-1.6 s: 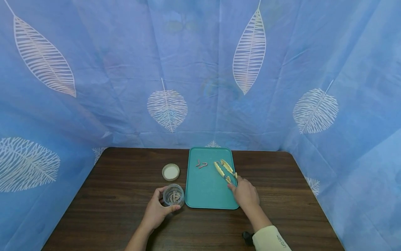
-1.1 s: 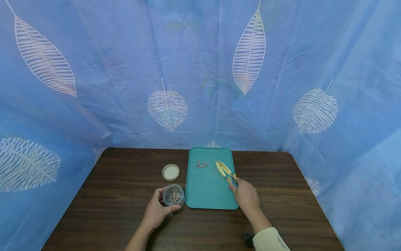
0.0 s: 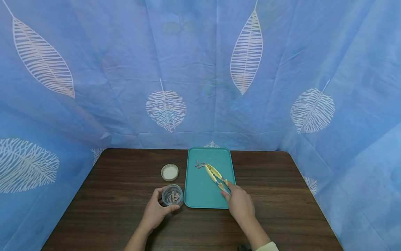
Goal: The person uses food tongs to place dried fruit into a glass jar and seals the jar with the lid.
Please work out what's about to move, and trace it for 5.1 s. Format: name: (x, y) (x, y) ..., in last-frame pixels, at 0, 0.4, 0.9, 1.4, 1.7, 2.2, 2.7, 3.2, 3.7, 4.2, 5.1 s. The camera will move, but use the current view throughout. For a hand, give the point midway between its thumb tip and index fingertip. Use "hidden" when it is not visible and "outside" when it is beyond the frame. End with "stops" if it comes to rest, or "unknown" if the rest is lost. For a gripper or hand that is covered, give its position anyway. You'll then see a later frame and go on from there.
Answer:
yellow-tipped metal tongs: (221, 182) (210, 188) (199, 196) (193, 202) (194, 205) (197, 203) (201, 199) (205, 191) (214, 186) (217, 185) (216, 177)
tiny dried fruit piece: (206, 165) (193, 170) (178, 178) (171, 185) hidden hidden hidden hidden hidden hidden hidden
right hand: (229, 188) (219, 193) (208, 202) (203, 208) (202, 210) (204, 207) (207, 201) (212, 194) (221, 189) (224, 187) (223, 180)

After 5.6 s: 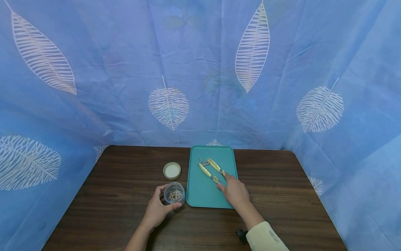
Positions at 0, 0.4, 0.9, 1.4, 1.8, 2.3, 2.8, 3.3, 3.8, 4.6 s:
yellow-tipped metal tongs: (219, 177) (220, 177) (216, 181) (209, 188) (204, 196) (198, 203) (197, 206) (197, 206) (202, 203) (213, 183)
long dried fruit strip: (205, 164) (205, 164) (202, 167) (193, 173) (186, 180) (179, 188) (177, 190) hidden hidden hidden
right hand: (227, 179) (227, 181) (224, 185) (217, 193) (213, 202) (207, 210) (205, 212) (205, 212) (208, 206) (219, 186)

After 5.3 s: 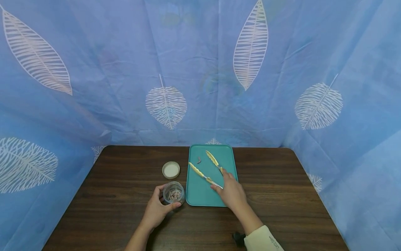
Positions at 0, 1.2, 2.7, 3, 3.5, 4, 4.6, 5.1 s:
yellow-tipped metal tongs: (215, 176) (213, 173) (208, 187) (203, 198) (197, 205) (202, 207) (228, 195) (257, 194)
short dried fruit strip: (199, 161) (199, 160) (187, 168) (180, 179) (174, 188) hidden hidden hidden
right hand: (222, 177) (219, 176) (214, 192) (209, 202) (205, 210) (209, 209) (235, 197) (264, 197)

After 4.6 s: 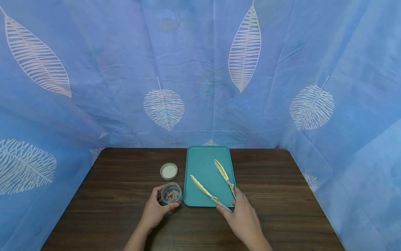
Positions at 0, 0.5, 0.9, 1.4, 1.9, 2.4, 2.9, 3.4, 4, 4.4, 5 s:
yellow-tipped metal tongs: (224, 193) (253, 192) (271, 199) (276, 204) (276, 205) stops
right hand: (231, 197) (260, 196) (277, 203) (282, 209) (282, 210) (283, 205) (274, 195) (240, 190) (202, 187) (185, 191) (178, 193)

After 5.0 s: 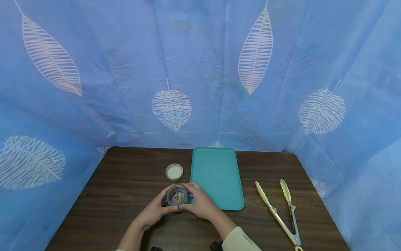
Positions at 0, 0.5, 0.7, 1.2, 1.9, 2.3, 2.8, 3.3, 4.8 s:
cream round jar lid: (174, 172) (174, 172) (174, 172) (174, 172) (174, 172) (174, 172) (174, 172) (174, 173) (162, 186)
left hand: (181, 195) (181, 195) (181, 195) (179, 194) (173, 176) (177, 169) (179, 172) (178, 173) (167, 186)

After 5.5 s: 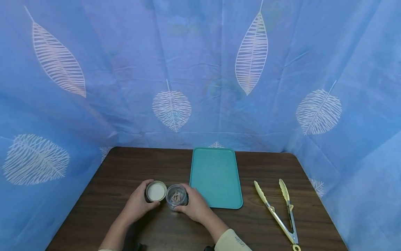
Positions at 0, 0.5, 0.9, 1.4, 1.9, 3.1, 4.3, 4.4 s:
clear glass jar: (177, 197) (177, 199) (181, 199) (187, 198) (190, 202) (193, 205) (194, 210) (194, 210)
cream round jar lid: (156, 191) (157, 192) (166, 191) (174, 193) (178, 197) (182, 201) (183, 208) (184, 208)
left hand: (161, 192) (164, 191) (172, 188) (181, 190) (185, 195) (188, 200) (191, 211) (192, 210)
right hand: (181, 195) (182, 198) (183, 197) (187, 194) (189, 199) (191, 202) (194, 203) (194, 204)

